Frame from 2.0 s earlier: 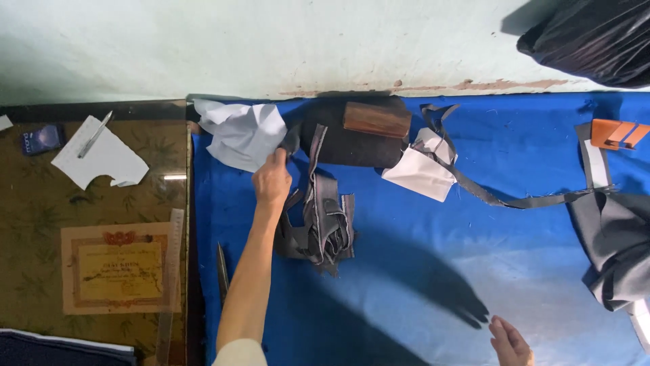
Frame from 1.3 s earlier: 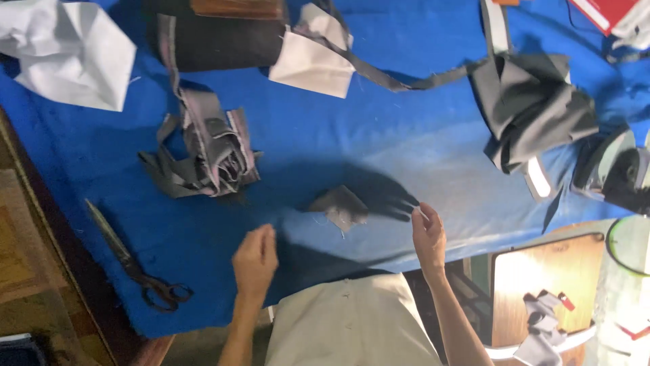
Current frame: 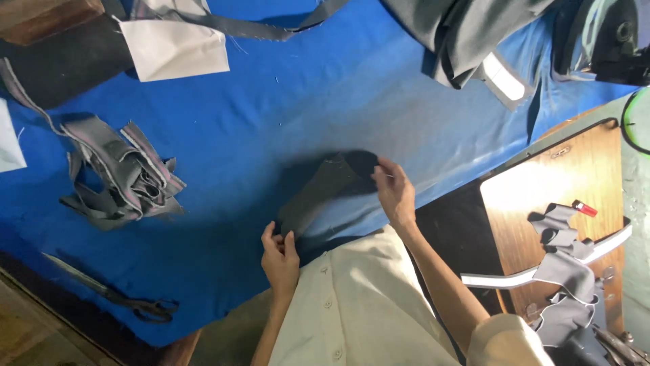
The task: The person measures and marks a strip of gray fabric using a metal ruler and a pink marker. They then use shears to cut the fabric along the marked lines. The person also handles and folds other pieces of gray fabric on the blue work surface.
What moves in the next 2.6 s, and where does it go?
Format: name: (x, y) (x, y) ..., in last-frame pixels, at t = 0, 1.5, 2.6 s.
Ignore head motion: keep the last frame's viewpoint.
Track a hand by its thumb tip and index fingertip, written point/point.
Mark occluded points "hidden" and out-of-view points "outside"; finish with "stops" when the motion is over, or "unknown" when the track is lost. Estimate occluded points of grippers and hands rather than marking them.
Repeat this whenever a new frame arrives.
left hand: (290, 236)/(274, 224) (284, 222)/(278, 213) (272, 219)/(280, 214)
right hand: (377, 170)/(377, 161) (352, 179)/(356, 176) (351, 176)/(337, 182)

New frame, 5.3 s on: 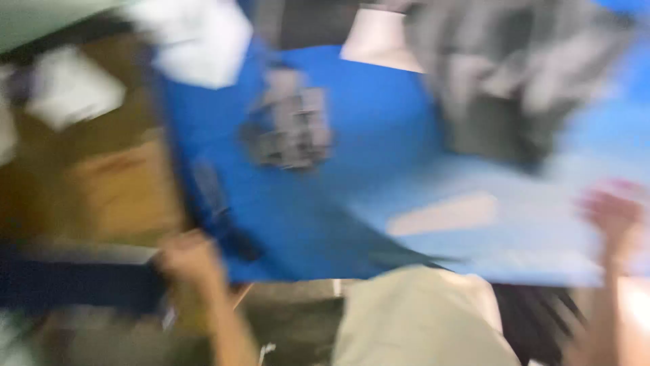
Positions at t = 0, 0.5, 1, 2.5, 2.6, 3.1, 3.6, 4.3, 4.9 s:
long ruler: hidden hidden (208, 155) (454, 239) (454, 239) (454, 240) (450, 240) (456, 238) (450, 216)
pink tailor's chalk: (607, 195) (460, 296) (425, 242) (426, 299) (434, 298) (467, 270) (490, 254) (404, 274) (410, 291)
right hand: (616, 199)/(603, 187) (455, 296)/(455, 293) (421, 245)/(418, 245) (427, 306)/(424, 295) (432, 305)/(434, 296) (459, 275)/(469, 273) (478, 257)/(498, 259) (402, 286)/(403, 275) (414, 300)/(408, 290)

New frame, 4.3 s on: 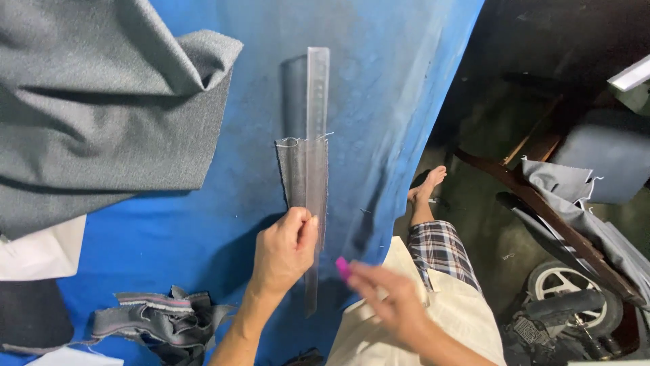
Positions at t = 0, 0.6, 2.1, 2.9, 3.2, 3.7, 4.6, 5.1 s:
long ruler: (315, 185) (276, 190) (276, 182) (282, 188) (280, 180) (278, 175) (294, 277) (310, 255)
pink tailor's chalk: (343, 268) (381, 244) (369, 244) (302, 173) (292, 167) (320, 270) (388, 249) (377, 238)
left hand: (312, 220)/(306, 228) (286, 229)/(284, 232) (290, 222)/(284, 227) (289, 218)/(285, 222) (289, 216)/(284, 224) (286, 216)/(281, 225) (293, 298)/(276, 287) (307, 276)/(296, 267)
right hand: (353, 284)/(345, 268) (391, 251)/(382, 240) (378, 254)/(372, 236) (312, 187)/(305, 171) (305, 178)/(296, 165) (329, 285)/(316, 268) (393, 265)/(392, 267) (380, 256)/(374, 246)

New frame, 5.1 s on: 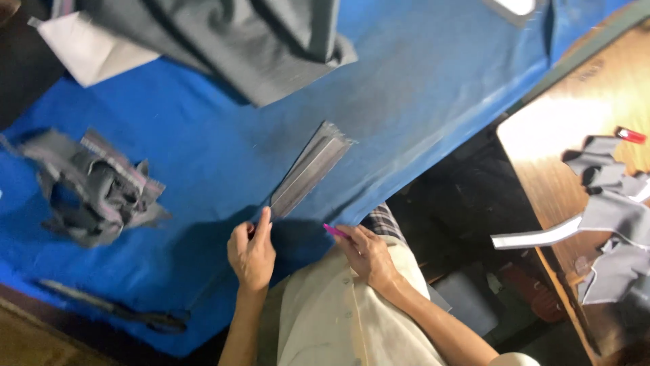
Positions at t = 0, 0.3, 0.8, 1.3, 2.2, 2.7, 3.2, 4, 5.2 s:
long ruler: (269, 219) (266, 222) (270, 218) (272, 219) (186, 188) stops
pink tailor's chalk: (333, 231) (308, 224) (306, 221) (295, 208) (264, 122) stops
tailor's shears: (117, 308) (117, 308) (117, 308) (117, 308) (117, 308) (115, 305) (186, 312) (343, 248) (262, 282)
left hand: (267, 226)/(268, 211) (262, 228)/(266, 209) (252, 230)/(262, 209) (253, 230)/(262, 209) (149, 290)/(133, 287) (173, 316)/(148, 319) (233, 315)/(248, 322) (371, 252)/(382, 270) (289, 301)/(289, 320)
right hand: (334, 237)/(334, 229) (309, 233)/(307, 228) (304, 229)/(301, 224) (295, 218)/(294, 213) (271, 122)/(271, 92) (305, 212)/(299, 184) (306, 211)/(294, 183) (309, 205)/(296, 180) (276, 221)/(276, 211)

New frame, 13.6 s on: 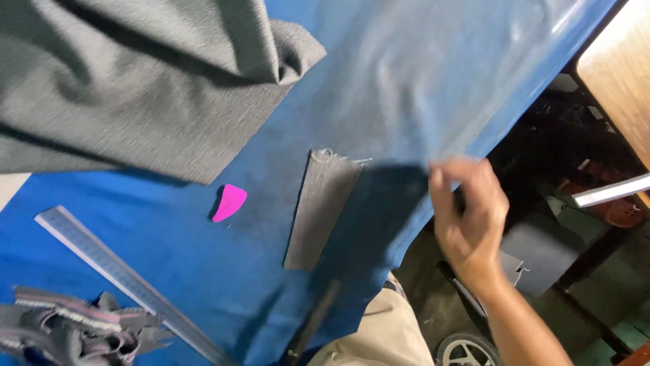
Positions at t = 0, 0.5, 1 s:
right hand: (436, 171)/(430, 172) (342, 255)/(364, 222) (324, 240)/(346, 189)

